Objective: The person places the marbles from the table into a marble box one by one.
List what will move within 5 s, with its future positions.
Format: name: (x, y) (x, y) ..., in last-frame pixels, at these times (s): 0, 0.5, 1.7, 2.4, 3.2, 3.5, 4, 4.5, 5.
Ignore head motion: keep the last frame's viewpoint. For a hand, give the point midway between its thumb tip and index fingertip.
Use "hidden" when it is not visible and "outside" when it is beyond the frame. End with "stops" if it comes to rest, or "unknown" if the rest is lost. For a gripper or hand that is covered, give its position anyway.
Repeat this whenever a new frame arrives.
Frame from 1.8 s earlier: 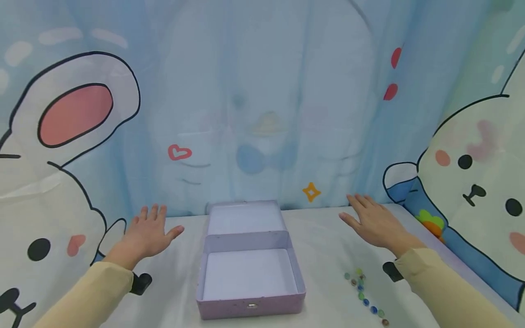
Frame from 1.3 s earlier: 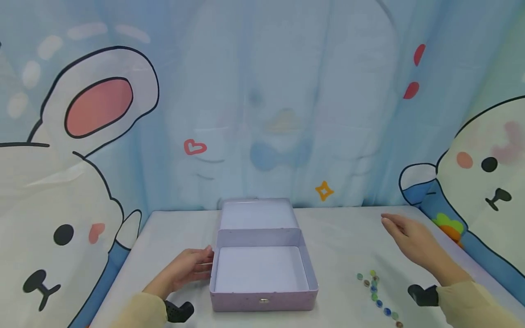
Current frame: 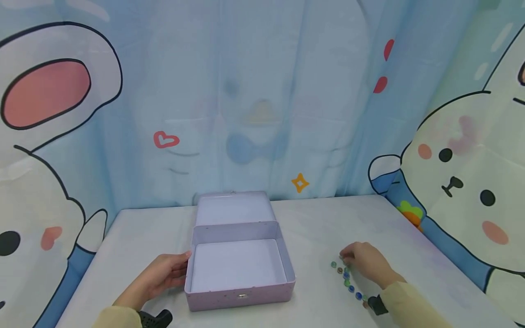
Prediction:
yellow-green marble: (345, 260) (350, 251) (282, 227) (229, 249) (214, 262) (212, 264) (215, 286) stops
right hand: (355, 257) (361, 246) (295, 219) (246, 242) (234, 256) (232, 257) (232, 255) (242, 239) (303, 217)

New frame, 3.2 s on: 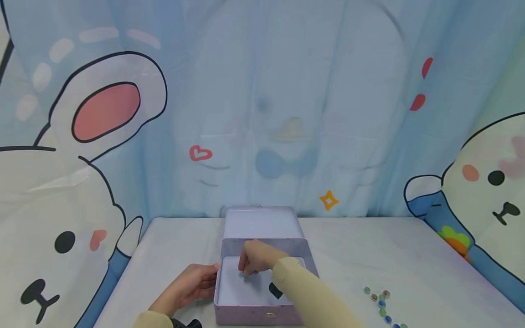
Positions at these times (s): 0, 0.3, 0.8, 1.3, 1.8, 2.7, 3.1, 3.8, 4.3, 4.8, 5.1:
yellow-green marble: (245, 275) (244, 276) (247, 301) stops
reddish-brown marble: (386, 293) (386, 293) (386, 293) (386, 293) (386, 293) (386, 293) (386, 293) (386, 295) (386, 294) (400, 268) (381, 256)
right hand: (259, 270) (258, 271) (258, 269) (268, 254) (333, 235) (396, 276) (395, 282) (396, 288) (396, 288) (409, 262) (391, 249)

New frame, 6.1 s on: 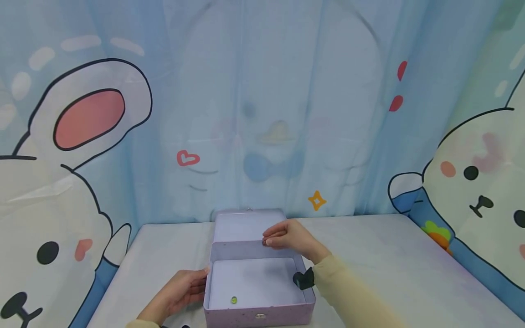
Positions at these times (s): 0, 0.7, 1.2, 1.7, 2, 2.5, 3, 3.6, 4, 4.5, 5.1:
reddish-brown marble: (265, 241) (246, 274) (243, 277) (236, 294) stops
teal glass marble: (355, 287) (355, 287) (355, 287) (355, 287) (355, 287) (355, 287) (355, 287) (355, 287) (355, 287) (354, 286) (347, 274)
right hand: (280, 238) (262, 271) (257, 271) (254, 272) (256, 270) (272, 250) (330, 232) (365, 266) (365, 275) (364, 279) (358, 267)

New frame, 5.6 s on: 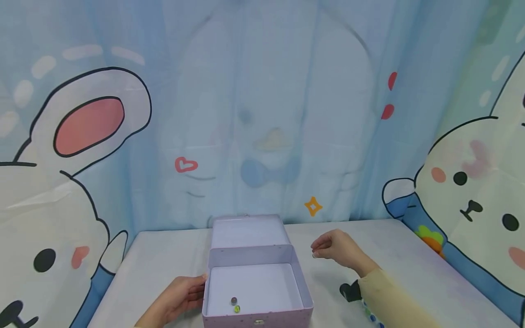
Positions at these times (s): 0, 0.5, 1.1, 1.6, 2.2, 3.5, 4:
teal glass marble: (313, 253) (283, 250) (254, 270) (241, 284) (234, 286) (238, 294) (238, 294)
right hand: (325, 251) (296, 248) (268, 267) (256, 280) (252, 281) (300, 251) (355, 258)

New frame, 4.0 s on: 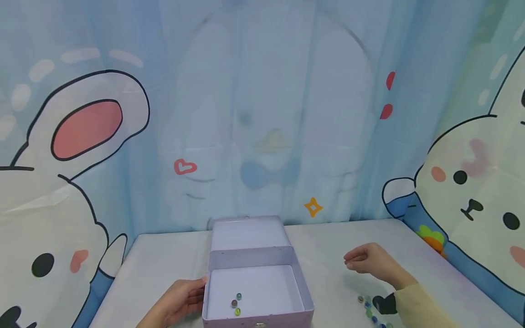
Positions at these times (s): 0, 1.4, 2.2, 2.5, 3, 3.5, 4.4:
blue-green glass marble: (367, 299) (367, 298) (355, 279) (328, 264) (277, 252) (250, 274) (240, 289)
right hand: (356, 259) (378, 291) (365, 272) (339, 257) (291, 247) (265, 269) (258, 284)

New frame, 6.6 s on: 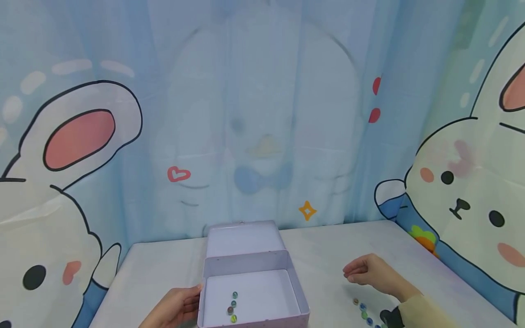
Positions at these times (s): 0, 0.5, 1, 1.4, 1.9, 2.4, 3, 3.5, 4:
amber-brown marble: (356, 302) (356, 302) (355, 299) (354, 298) (344, 282) (308, 261) (263, 273) (246, 288) (241, 295)
right hand: (357, 271) (364, 287) (363, 291) (362, 290) (353, 275) (320, 257) (277, 269) (261, 284) (256, 290)

